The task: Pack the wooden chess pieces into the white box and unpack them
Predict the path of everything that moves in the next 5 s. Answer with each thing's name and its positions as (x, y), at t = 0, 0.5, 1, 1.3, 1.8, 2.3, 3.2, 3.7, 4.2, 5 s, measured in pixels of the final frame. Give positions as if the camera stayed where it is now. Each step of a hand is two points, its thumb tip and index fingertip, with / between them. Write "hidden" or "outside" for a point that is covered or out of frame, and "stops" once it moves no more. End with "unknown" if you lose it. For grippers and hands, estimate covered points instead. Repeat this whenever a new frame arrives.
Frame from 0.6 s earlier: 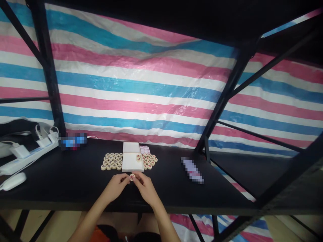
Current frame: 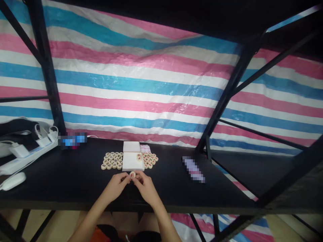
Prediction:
round wooden chess piece with red character: (133, 175) (132, 173) (132, 175) (133, 174) (131, 175) (130, 173) (138, 164) (138, 164) (135, 161) hidden
left hand: (131, 175)/(130, 184) (132, 176)/(133, 176) (132, 177)/(135, 177) (131, 177)/(132, 177) (131, 178)/(131, 174) (129, 175)/(130, 172) (128, 179)/(132, 172) (128, 179)/(132, 174) stops
right hand: (133, 177)/(131, 175) (134, 176)/(131, 172) (134, 177)/(132, 175) (134, 177)/(134, 175) (134, 178)/(132, 176) (134, 178)/(129, 177) (138, 169)/(137, 161) (139, 171)/(138, 160) (141, 171)/(137, 164) (128, 165)/(124, 165)

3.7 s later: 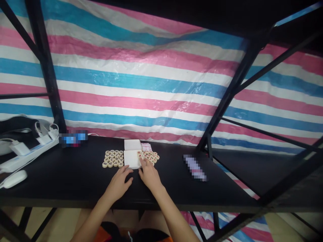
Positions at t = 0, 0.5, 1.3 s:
right hand: (141, 169)/(140, 158) (142, 170)/(139, 162) (129, 164)/(125, 163)

